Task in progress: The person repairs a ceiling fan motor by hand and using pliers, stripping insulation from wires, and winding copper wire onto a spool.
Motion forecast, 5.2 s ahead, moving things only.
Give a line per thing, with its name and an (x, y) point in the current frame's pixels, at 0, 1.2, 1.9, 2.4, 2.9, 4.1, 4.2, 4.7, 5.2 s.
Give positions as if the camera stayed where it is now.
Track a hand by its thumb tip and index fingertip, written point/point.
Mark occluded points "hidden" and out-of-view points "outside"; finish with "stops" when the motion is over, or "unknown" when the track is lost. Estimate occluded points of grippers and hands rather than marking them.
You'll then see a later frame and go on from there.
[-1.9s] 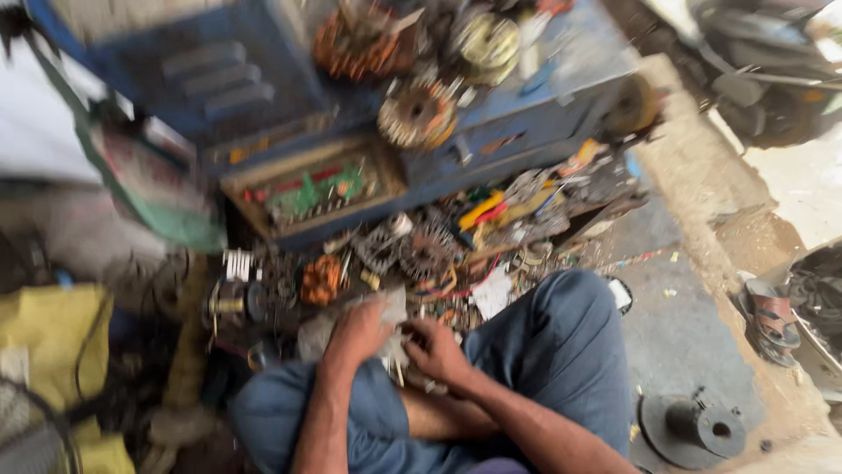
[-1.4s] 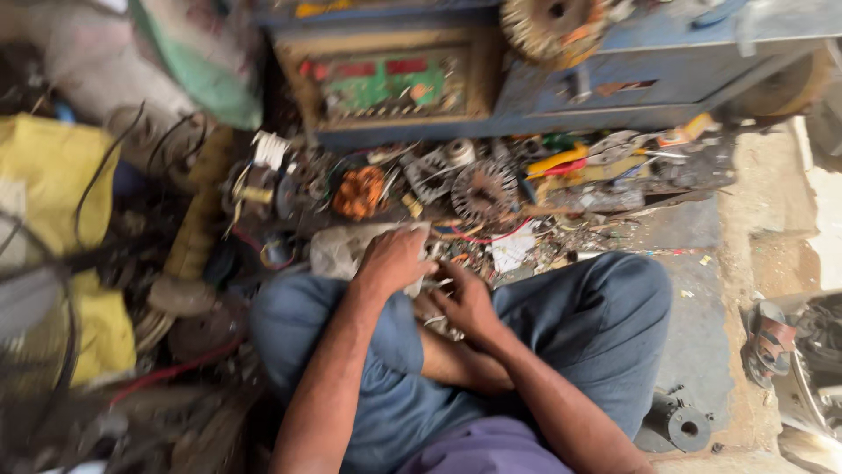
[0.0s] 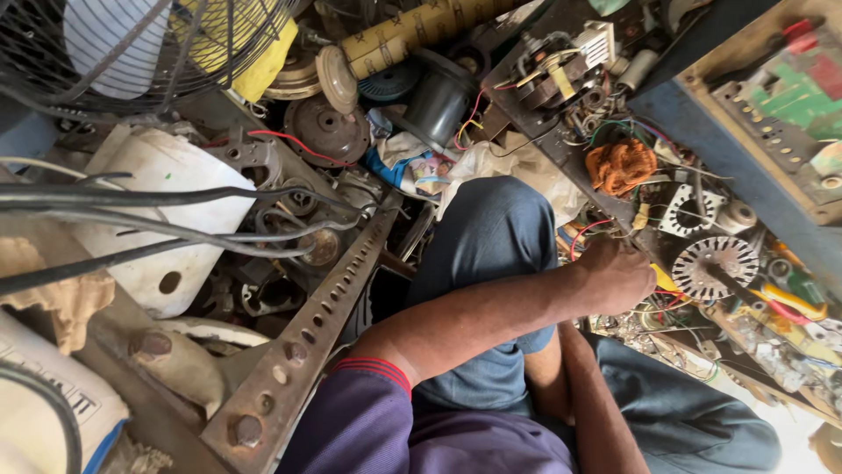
empty dark grey plastic spool: (667, 377) (667, 377) (667, 377) (667, 377) (667, 377) (667, 377) (667, 377) (667, 377) (662, 359)
left hand: (616, 283)/(615, 273) (615, 272)/(623, 242) (609, 258)/(622, 226) (574, 235)/(579, 212) (572, 235)/(579, 209) (586, 270)/(599, 228) (589, 275)/(605, 233) (540, 278)/(553, 235) (532, 277)/(541, 234)
right hand: (530, 276)/(531, 269) (550, 270)/(550, 266) (552, 264)/(550, 259) (545, 261)/(548, 251) (547, 261)/(543, 258) (740, 433)/(725, 422) (675, 393)/(662, 388) (623, 357)/(631, 348) (641, 346)/(634, 348)

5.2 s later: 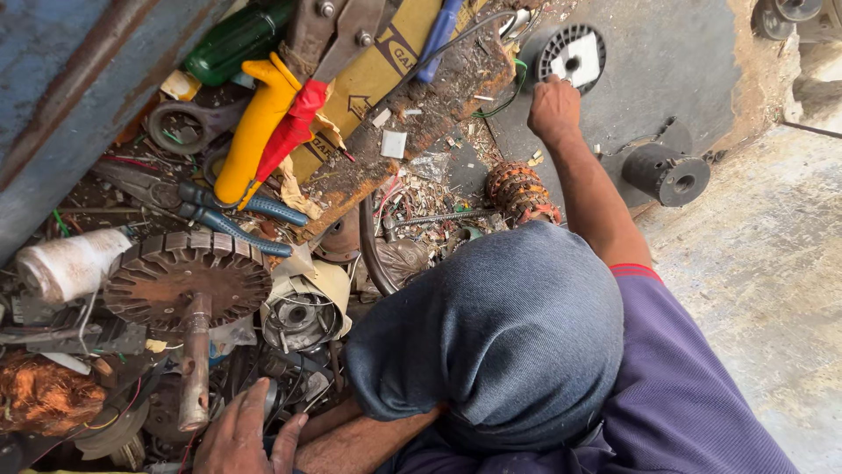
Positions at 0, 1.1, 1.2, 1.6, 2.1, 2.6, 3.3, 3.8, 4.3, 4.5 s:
empty dark grey plastic spool: (567, 61) (547, 158) (566, 171) (659, 227) (631, 277) (585, 229) (585, 229) (585, 229) (585, 229) hidden
spool of copper wire: (580, 279) (580, 279) (580, 279) (580, 279) (580, 279) (580, 279) (581, 279) (575, 302) (733, 403) outside
left hand: (296, 423)/(258, 378) (292, 429)/(250, 387) (290, 438)/(249, 395) (290, 445)/(251, 399) (276, 441)/(237, 405) (290, 453)/(256, 419) (293, 453)/(253, 420) outside/(264, 461) outside outside
right hand: (536, 86)/(539, 92) (585, 170)/(585, 146) (624, 197)/(592, 168) (701, 273)/(738, 220) (628, 295)/(695, 278) (574, 242)/(640, 221) (573, 287)/(572, 269) (590, 309)/(595, 296) outside outside

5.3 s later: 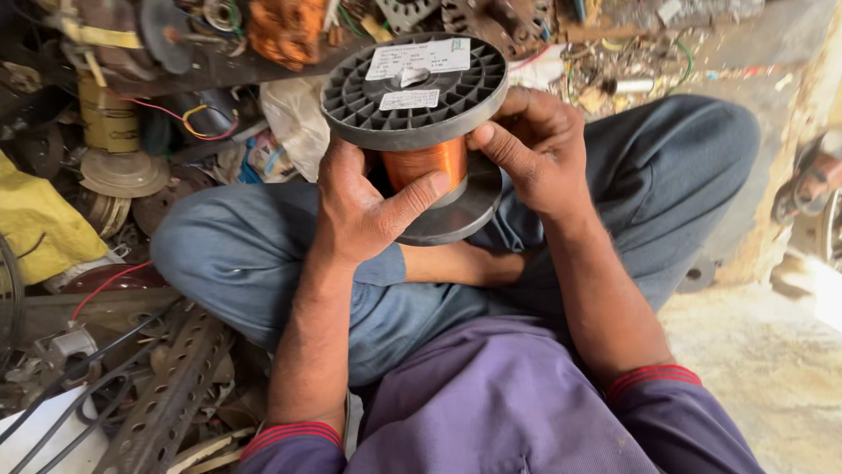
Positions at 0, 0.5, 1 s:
spool of copper wire: (424, 145) (419, 160) (434, 189)
left hand: (441, 181)/(401, 112) (407, 194)/(401, 112) (386, 218)/(412, 125)
right hand: (477, 132)/(475, 117) (504, 147)/(499, 130) (520, 158)/(504, 132)

